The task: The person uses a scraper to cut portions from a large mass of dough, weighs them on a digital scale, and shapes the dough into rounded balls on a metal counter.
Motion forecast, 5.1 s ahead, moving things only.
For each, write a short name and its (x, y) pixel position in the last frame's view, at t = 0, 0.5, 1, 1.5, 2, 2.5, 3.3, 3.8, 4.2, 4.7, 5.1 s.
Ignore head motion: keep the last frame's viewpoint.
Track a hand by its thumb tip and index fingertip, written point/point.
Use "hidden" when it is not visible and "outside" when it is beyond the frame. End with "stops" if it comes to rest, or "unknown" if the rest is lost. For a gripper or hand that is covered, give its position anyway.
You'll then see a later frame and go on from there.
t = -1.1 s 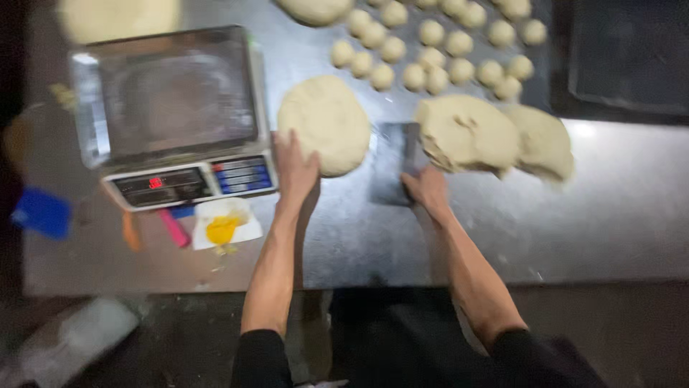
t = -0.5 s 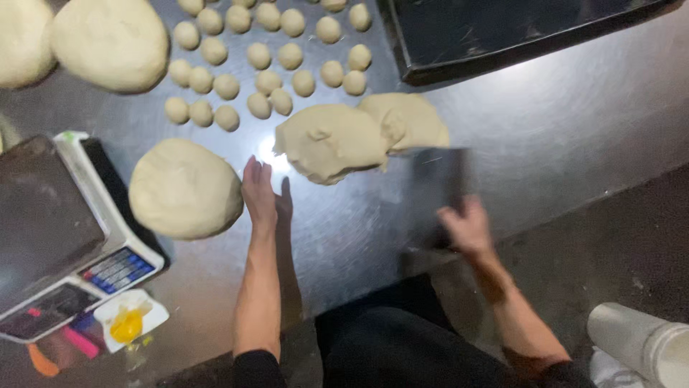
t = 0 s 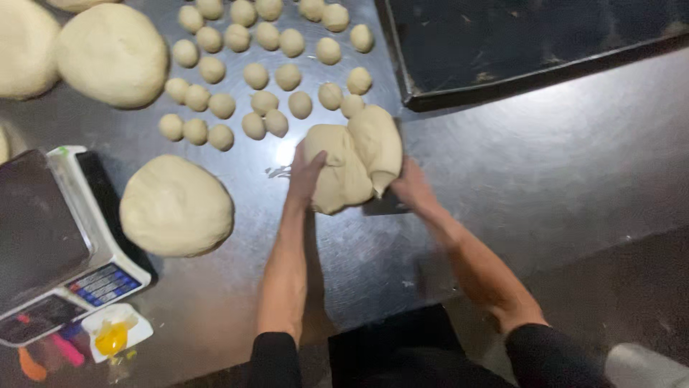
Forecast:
dark metal dough scraper: (385, 200) (339, 205) (287, 248) (344, 247) (367, 262) (367, 262) (367, 262) (392, 265) (328, 261) (180, 322) (180, 322)
large two-lobed lump of dough: (351, 160) (245, 288) (263, 283) (263, 283) (272, 284) (58, 246) outside stops
left hand: (318, 153)/(308, 138) (208, 302)/(197, 286) (197, 320)/(184, 303) (202, 309)/(182, 292) (237, 297)/(223, 271) outside/(3, 238) (110, 311)/(104, 293) (272, 315)/(247, 290) (216, 310)/(207, 292) (185, 350)/(184, 337) (200, 362)/(194, 348)
right hand: (381, 172)/(395, 153) (354, 217)/(368, 200) (312, 241)/(320, 218) (352, 241)/(362, 220) (276, 305)/(282, 268) (23, 269)/(27, 231) (384, 216)/(417, 193) (425, 235)/(441, 229) (383, 224)/(384, 215) (259, 252)/(264, 243) (233, 179)/(235, 173)

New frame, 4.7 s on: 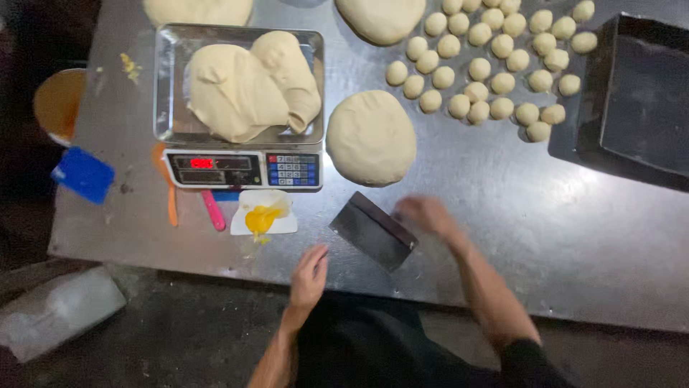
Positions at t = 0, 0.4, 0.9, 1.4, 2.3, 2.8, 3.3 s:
left hand: (323, 258)/(323, 247) (321, 276)/(315, 263) (361, 256)/(342, 232) (361, 253)/(340, 231) (669, 236)/(664, 207) (679, 286)/(675, 258) (666, 274)/(657, 244)
right hand: (406, 205)/(405, 200) (418, 135)/(418, 131) (442, 137)/(440, 133) (499, 231)/(516, 212) outside unknown

